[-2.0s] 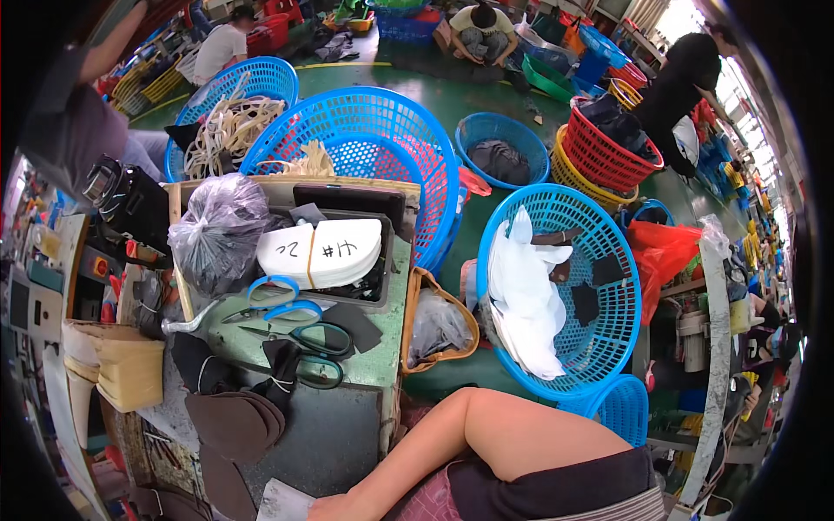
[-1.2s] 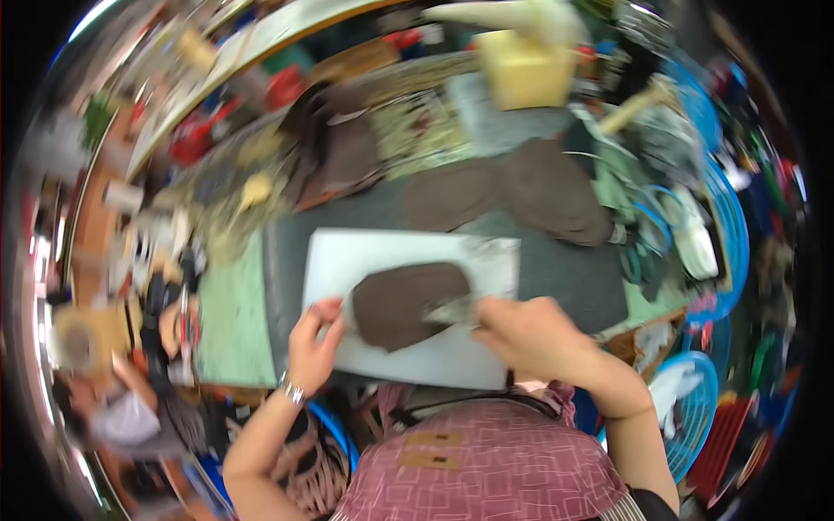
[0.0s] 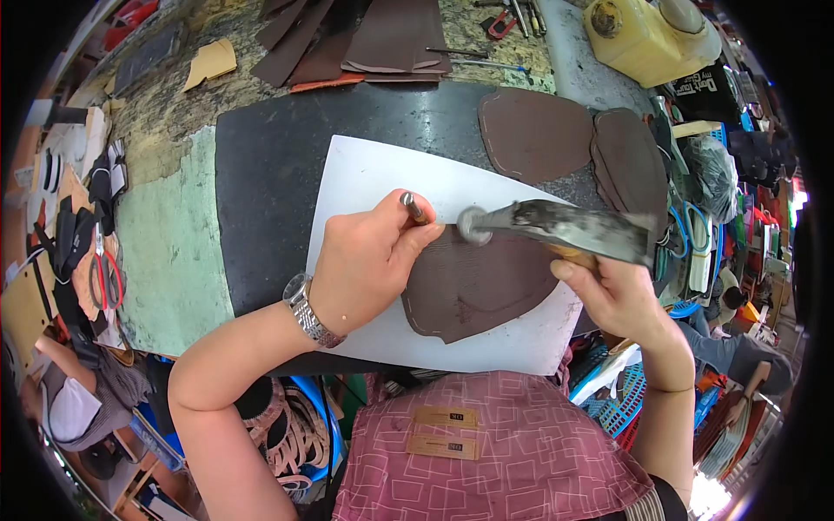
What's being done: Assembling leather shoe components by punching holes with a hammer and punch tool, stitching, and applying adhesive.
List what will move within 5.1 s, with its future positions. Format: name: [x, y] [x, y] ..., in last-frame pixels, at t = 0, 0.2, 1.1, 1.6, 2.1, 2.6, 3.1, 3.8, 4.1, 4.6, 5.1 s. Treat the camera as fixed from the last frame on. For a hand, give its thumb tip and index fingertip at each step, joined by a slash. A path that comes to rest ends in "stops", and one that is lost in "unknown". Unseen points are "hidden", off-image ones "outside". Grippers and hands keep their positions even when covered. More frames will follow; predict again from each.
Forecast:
cobbler's hammer with wooden handle: [560, 234] [592, 275] [593, 220] [596, 215] [608, 219] [598, 223] [618, 226] [555, 239] [554, 235] [579, 217] [597, 200]
metal hole punch: [414, 210] [416, 208] [424, 198] [426, 193] [435, 193] [445, 193] [480, 219] [398, 195] [403, 195] [409, 191] [418, 184]
left hand: [431, 228]/[421, 221] [446, 244]/[437, 237] [447, 218]/[430, 215] [448, 207]/[435, 210] [456, 214]/[436, 213] [467, 210]/[450, 212] [486, 232]/[474, 222] [426, 203]/[416, 204] [428, 206]/[418, 207] [431, 200]/[421, 201] [444, 198]/[428, 204]
right hand: [562, 278]/[556, 256] [574, 273]/[572, 251] [584, 267]/[575, 224] [586, 256]/[584, 225] [591, 267]/[584, 220] [583, 267]/[576, 238] [600, 276]/[595, 234] [549, 273]/[557, 254] [555, 271]/[548, 245] [569, 254]/[560, 223] [580, 247]/[575, 206]

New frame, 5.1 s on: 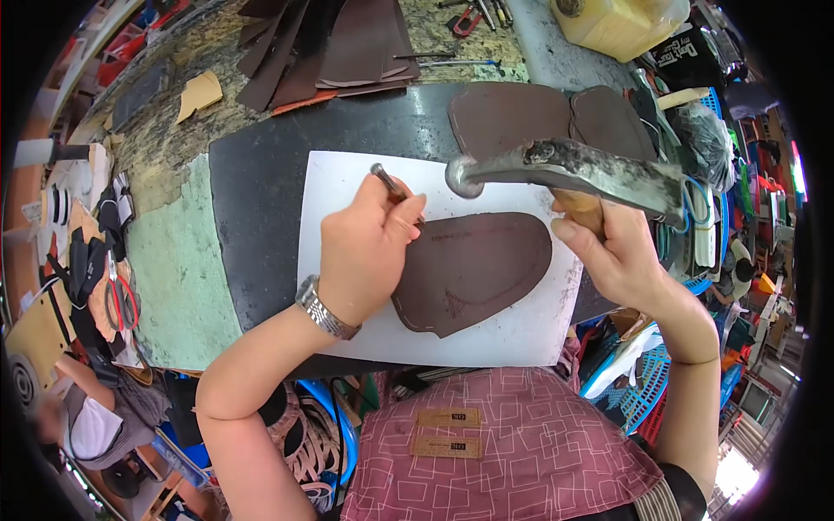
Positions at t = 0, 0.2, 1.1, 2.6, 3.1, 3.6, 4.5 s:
cobbler's hammer with wooden handle: [571, 180] [580, 181] [584, 183] [605, 188] [664, 176] [576, 283] [554, 334]
metal hole punch: [394, 188] [400, 191] [414, 186] [509, 103] [471, 217] [418, 237] [468, 387]
brown leather shoe piece: [469, 271] [469, 271] [469, 271] [557, 201] [616, 146] stops
brown leather shoe piece: [509, 120] [509, 120] [509, 120] [520, 123] [487, 250] [488, 249] [480, 251]
left hand: [419, 198]/[406, 205] [421, 201]/[408, 208] [437, 202]/[419, 203] [503, 124]/[486, 116] [473, 237]/[459, 235] [440, 266]/[437, 259] [444, 359]/[440, 358]
right hand: [558, 229]/[550, 189] [569, 237]/[558, 193] [570, 234]/[557, 195] [606, 213]/[614, 204] [652, 190]/[665, 167] [579, 311]/[579, 290] [554, 351]/[558, 324]

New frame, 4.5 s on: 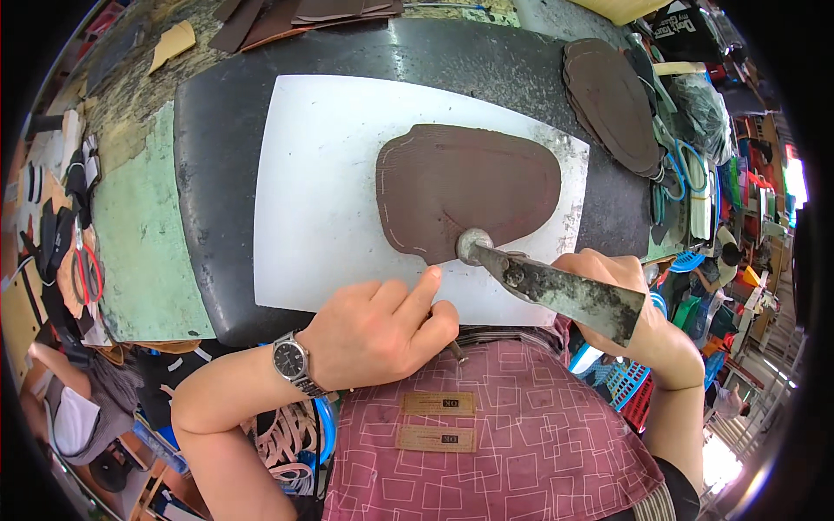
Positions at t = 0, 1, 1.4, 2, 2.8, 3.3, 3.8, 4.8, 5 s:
cobbler's hammer with wooden handle: [554, 287] [606, 190] [624, 197] [624, 197] [626, 187] [556, 170] [593, 128] [589, 134] [653, 131]
metal hole punch: [455, 349] [407, 279] [396, 266] [346, 180] [357, 138] [377, 132] [389, 132] [404, 128] [431, 146]
brown leather shoe piece: [467, 189] [467, 189] [456, 183] [497, 224] [477, 216] stops
left hand: [426, 316]/[421, 314] [384, 271]/[398, 249] [396, 242]/[422, 212] [405, 188]/[405, 168] [387, 149]/[384, 140] [401, 144]/[390, 141] [427, 153]/[409, 146] [425, 138]/[414, 140] [444, 159]/[427, 147]
right hand: [553, 308]/[558, 274] [619, 191]/[632, 157] [483, 222]/[480, 174] [566, 199]/[550, 183] [628, 208]/[626, 183] [551, 211]/[542, 184] [591, 174]/[582, 138] [577, 183]/[566, 147] [589, 196]/[581, 151]

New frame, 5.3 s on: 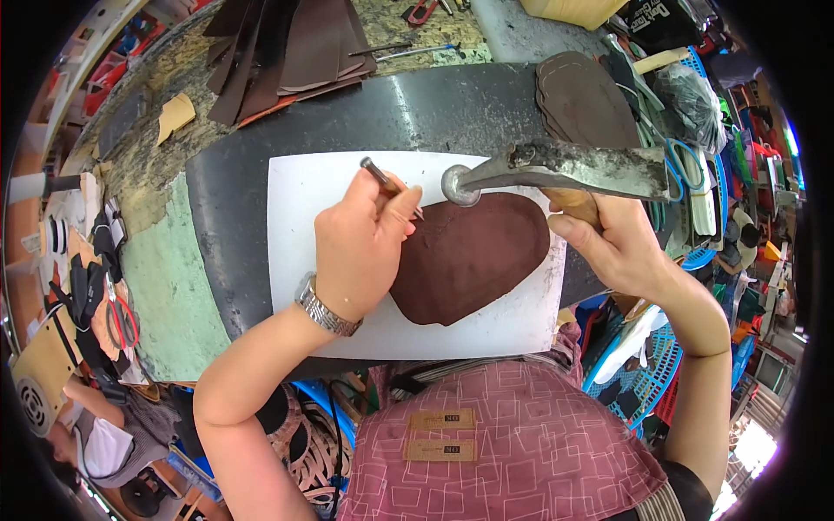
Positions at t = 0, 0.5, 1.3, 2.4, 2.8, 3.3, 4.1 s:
cobbler's hammer with wooden handle: [563, 176] [615, 218] [555, 198] [591, 159] [532, 196] [556, 175] [611, 184]
metal hole punch: [388, 184] [394, 182] [404, 178] [417, 171] [374, 180] [385, 182] [403, 186]
left hand: [416, 195]/[402, 199] [435, 212]/[422, 209] [423, 185]/[420, 184] [440, 178]/[423, 176] [402, 185]/[395, 185] [407, 194]/[394, 192] [419, 199]/[409, 199]
right hand: [557, 220]/[543, 186] [572, 247]/[552, 211] [554, 236]/[541, 210] [578, 210]/[573, 186] [541, 231]/[536, 207] [550, 227]/[536, 195] [558, 233]/[553, 203]

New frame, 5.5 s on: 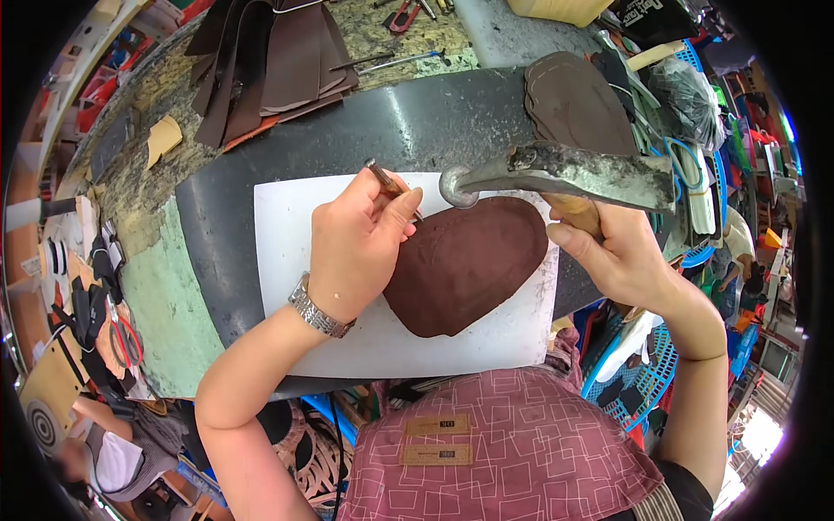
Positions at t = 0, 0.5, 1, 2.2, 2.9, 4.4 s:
cobbler's hammer with wooden handle: [566, 180] [584, 154] [595, 204] [565, 306] [588, 280] [600, 272]
metal hole punch: [390, 184] [399, 176] [411, 176] [437, 319] [421, 282] [441, 270]
left hand: [412, 191]/[404, 194] [424, 191]/[404, 200] [424, 195]/[414, 191] [429, 316]/[426, 308] [440, 297]/[427, 292] [468, 290]/[446, 286]
right hand: [560, 235]/[546, 192] [568, 213]/[567, 185] [581, 267]/[571, 240] [556, 327]/[544, 305] [571, 331]/[558, 303] [580, 324]/[578, 289]

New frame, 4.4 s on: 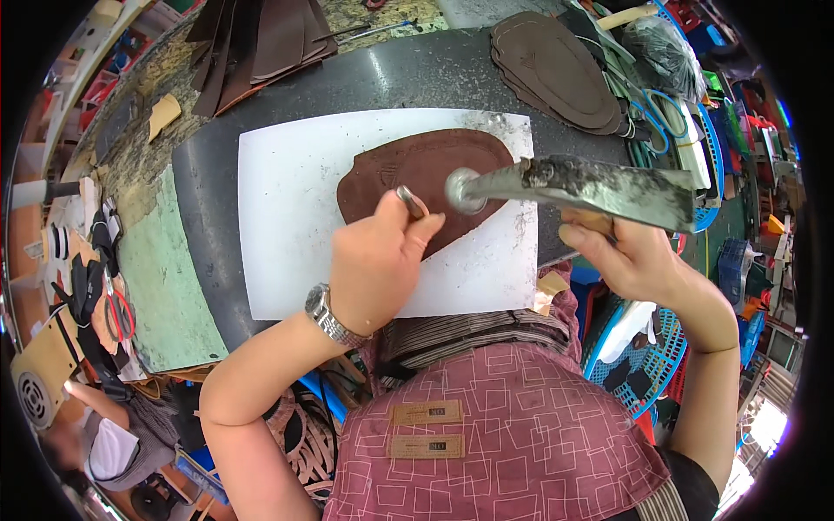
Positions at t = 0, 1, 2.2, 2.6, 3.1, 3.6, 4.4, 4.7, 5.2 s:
cobbler's hammer with wooden handle: [579, 191] [532, 236] [581, 233] [575, 211] [579, 201] [599, 222] [623, 176] stops
metal hole punch: [413, 203] [382, 235] [402, 223] [406, 214] [407, 208] [418, 209] [307, 150] [199, 208] [206, 137]
brown leather shoe piece: [424, 185] [424, 185] [424, 185] [424, 185] [424, 185] [424, 185] [424, 185] [292, 222] [464, 53]
white cutting board: [388, 215] [388, 215] [388, 215] [388, 215] [388, 215] [388, 215] [388, 215] [297, 230] [246, 246]
left hand: [443, 223]/[420, 220] [403, 248]/[395, 245] [423, 241]/[407, 233] [428, 229]/[410, 229] [437, 229]/[414, 227] [438, 226]/[422, 223] [327, 164]/[321, 150] [215, 213]/[217, 194] [212, 142]/[214, 133]
right hand: [566, 249]/[558, 214] [548, 269]/[533, 250] [562, 271]/[555, 241] [563, 263]/[557, 233] [568, 253]/[555, 216] [576, 268]/[571, 243] [516, 226]/[511, 157] [329, 245]/[301, 171] [450, 71]/[460, 56]

